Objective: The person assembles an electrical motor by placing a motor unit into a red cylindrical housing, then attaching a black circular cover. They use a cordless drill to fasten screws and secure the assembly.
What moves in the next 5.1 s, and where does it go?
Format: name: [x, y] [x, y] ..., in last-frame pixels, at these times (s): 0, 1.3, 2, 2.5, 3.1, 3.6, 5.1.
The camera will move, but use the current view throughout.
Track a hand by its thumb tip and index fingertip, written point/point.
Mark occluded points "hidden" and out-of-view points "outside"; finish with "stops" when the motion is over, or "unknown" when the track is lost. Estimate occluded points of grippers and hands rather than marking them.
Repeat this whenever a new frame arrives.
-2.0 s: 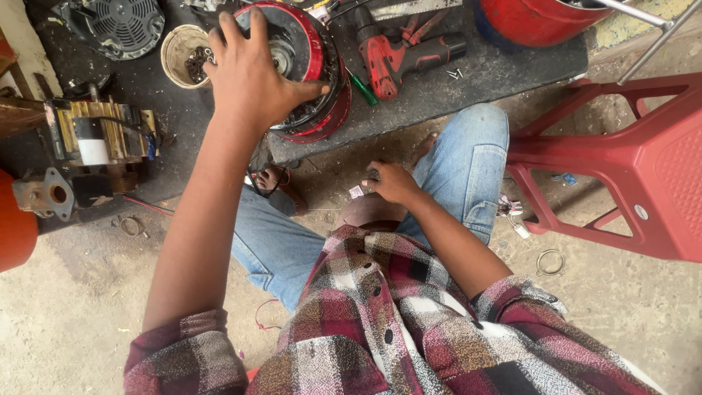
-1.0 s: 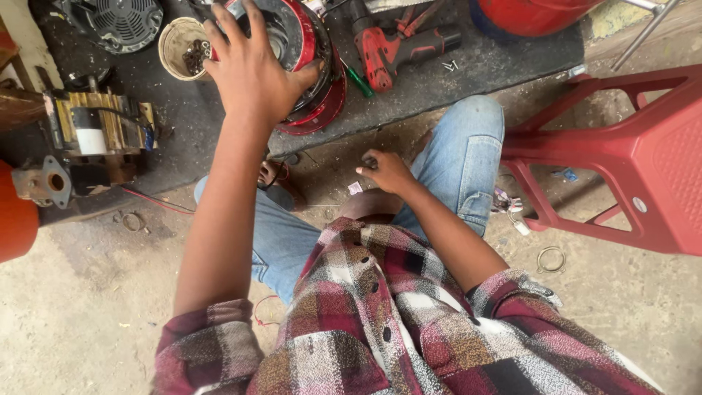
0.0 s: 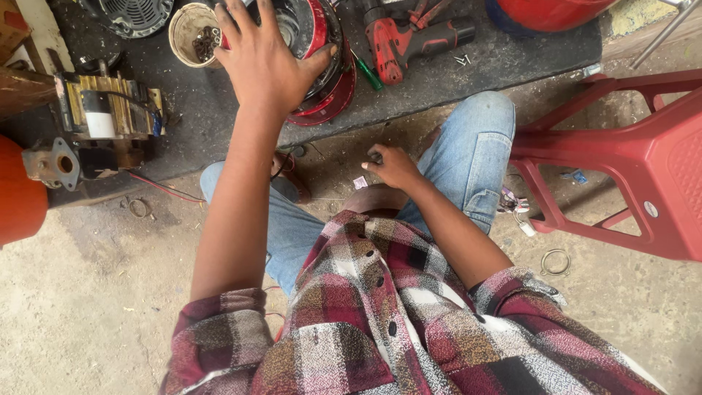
red motor housing with black cover: [304, 55] [298, 57] [302, 48] [287, 38] [301, 32] [334, 36] [297, 78]
left hand: [326, 54]/outside [304, 14]/outside [327, 36]/outside [291, 24]/outside [236, 85]/[242, 42] [293, 81]/[314, 60] [266, 105]/[278, 97]
right hand: [363, 167]/[371, 155] [365, 168]/[373, 156] [356, 102]/[342, 101] [347, 75]/[327, 64] [350, 57]/[358, 54] [343, 72]/[356, 60] [300, 153]/[319, 153]

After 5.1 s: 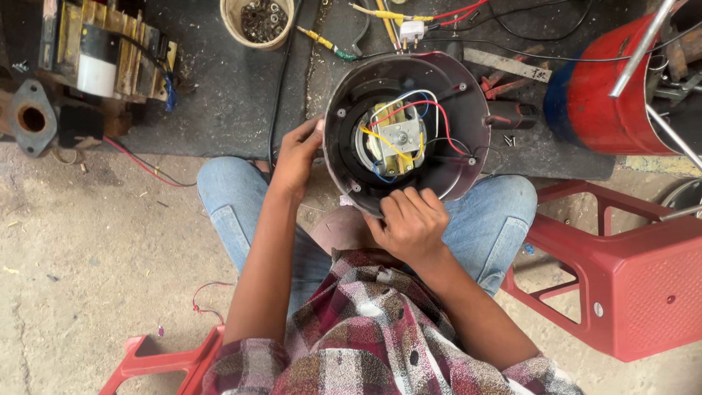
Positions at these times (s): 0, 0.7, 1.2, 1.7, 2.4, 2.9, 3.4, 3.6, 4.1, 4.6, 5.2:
red motor housing with black cover: [406, 134] [400, 134] [383, 137] [421, 163] [424, 161] [427, 156] [422, 152] [419, 151] stops
left hand: [324, 124]/[332, 115] [322, 122]/[351, 124] [323, 124]/[347, 123] [392, 147]/[384, 113] [394, 156]/[382, 111] [398, 156]/[382, 107] [395, 154]/[381, 107] [391, 149]/[378, 106] [393, 152]/[375, 104] [395, 151]/[376, 106] [399, 154]/[379, 106]
right hand: [364, 203]/[389, 212] [362, 207]/[389, 208] [331, 195]/[351, 179] [440, 223]/[450, 204] [465, 239]/[477, 204] [475, 233]/[486, 206] [480, 225]/[487, 201] [475, 223]/[483, 197] [474, 210]/[483, 183] [468, 212]/[478, 183] [474, 215]/[482, 189]

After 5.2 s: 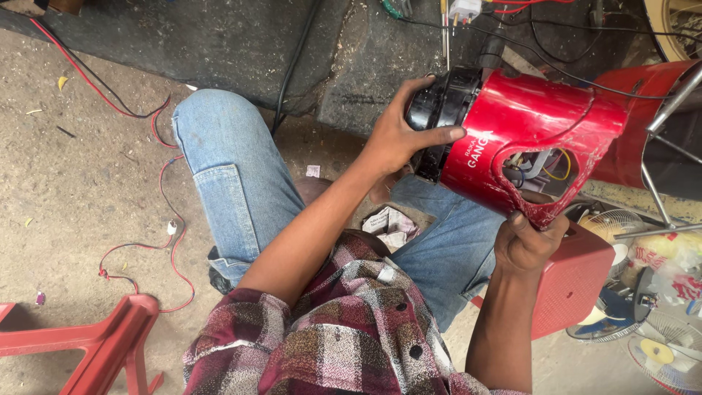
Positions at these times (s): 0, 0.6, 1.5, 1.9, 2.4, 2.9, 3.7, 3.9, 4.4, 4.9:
red motor housing with black cover: [516, 143] [496, 133] [457, 118] [456, 121] [459, 122] [462, 135] [484, 113] [490, 108] [490, 106] [482, 112]
left hand: [462, 140]/[433, 80] [421, 130]/[408, 84] [342, 107]/[359, 81] [332, 114]/[354, 95] [355, 152]/[351, 131] [376, 161]/[371, 150] [397, 166]/[394, 150] [378, 162]/[374, 137] [476, 93]/[441, 101] [461, 86]/[428, 102]
right hand: [518, 217]/[524, 192] [475, 212]/[492, 187] [402, 207]/[415, 180] [400, 210]/[411, 180] [406, 203]/[416, 174] [403, 205]/[411, 177] [426, 198]/[457, 172] [455, 200]/[488, 175] [516, 129]/[506, 108] [489, 159]/[490, 141]

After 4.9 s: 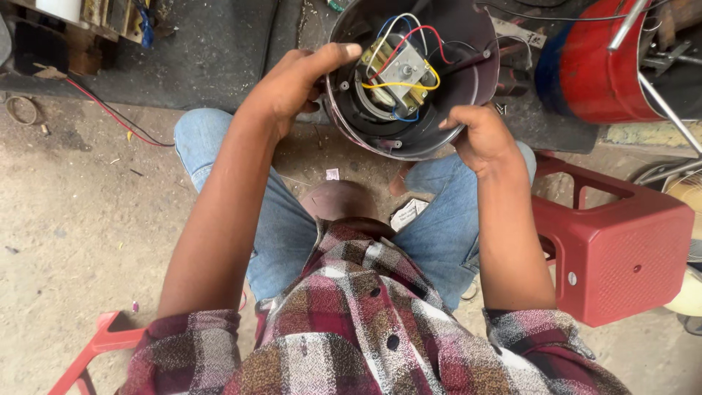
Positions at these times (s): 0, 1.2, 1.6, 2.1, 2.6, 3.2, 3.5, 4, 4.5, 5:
red motor housing with black cover: [412, 75] [401, 74] [402, 74] [395, 86] [394, 88] [395, 89] [395, 90] [392, 96] [391, 104] [398, 117]
left hand: [349, 52]/[351, 76] [339, 56]/[309, 64] [342, 55]/[309, 58] [333, 60]/[328, 63] [335, 57]/[322, 65] [333, 59]/[323, 63] [335, 69]/[321, 67] [333, 72]/[316, 74] [333, 72]/[314, 77] [338, 78]/[311, 66]
right hand: [450, 120]/[447, 103] [446, 123]/[443, 122] [444, 115]/[440, 95] [442, 137]/[438, 123] [438, 147]/[435, 139] [440, 139]/[439, 136] [444, 133]/[439, 127] [441, 138]/[437, 126] [434, 151]/[435, 146] [448, 170]/[440, 164]

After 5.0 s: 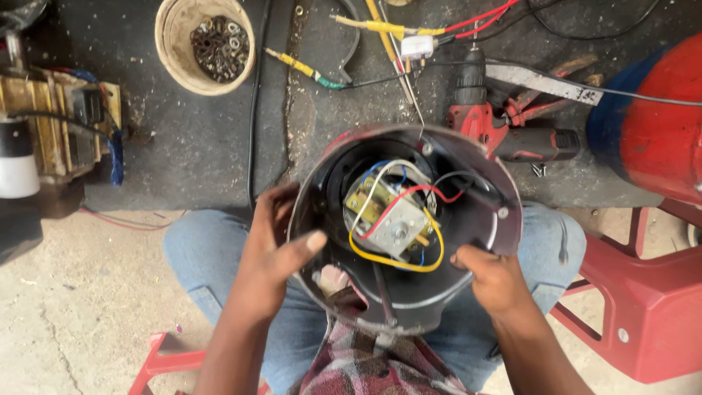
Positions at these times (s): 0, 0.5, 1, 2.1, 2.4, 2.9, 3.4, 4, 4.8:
red motor housing with black cover: [404, 227] [407, 191] [413, 183] [400, 206] [394, 205] [385, 173] stops
small silver screws: [539, 170] [539, 170] [539, 170] [539, 170] [539, 170] hidden hidden [490, 189] [418, 232]
left hand: [320, 238]/[296, 186] [314, 227]/[317, 186] [319, 224]/[310, 185] [299, 230]/[315, 192] [261, 218]/[308, 192] [362, 252]/[378, 245] [317, 239]/[360, 213] [268, 232]/[326, 206] [337, 235]/[355, 230]
right hand: [469, 263]/[459, 258] [461, 223]/[457, 210] [464, 223]/[464, 197] [524, 208]/[542, 163] [557, 200]/[561, 186] [530, 164]/[527, 161] [488, 189]/[494, 170] [492, 191]/[490, 179] [421, 234]/[421, 224]

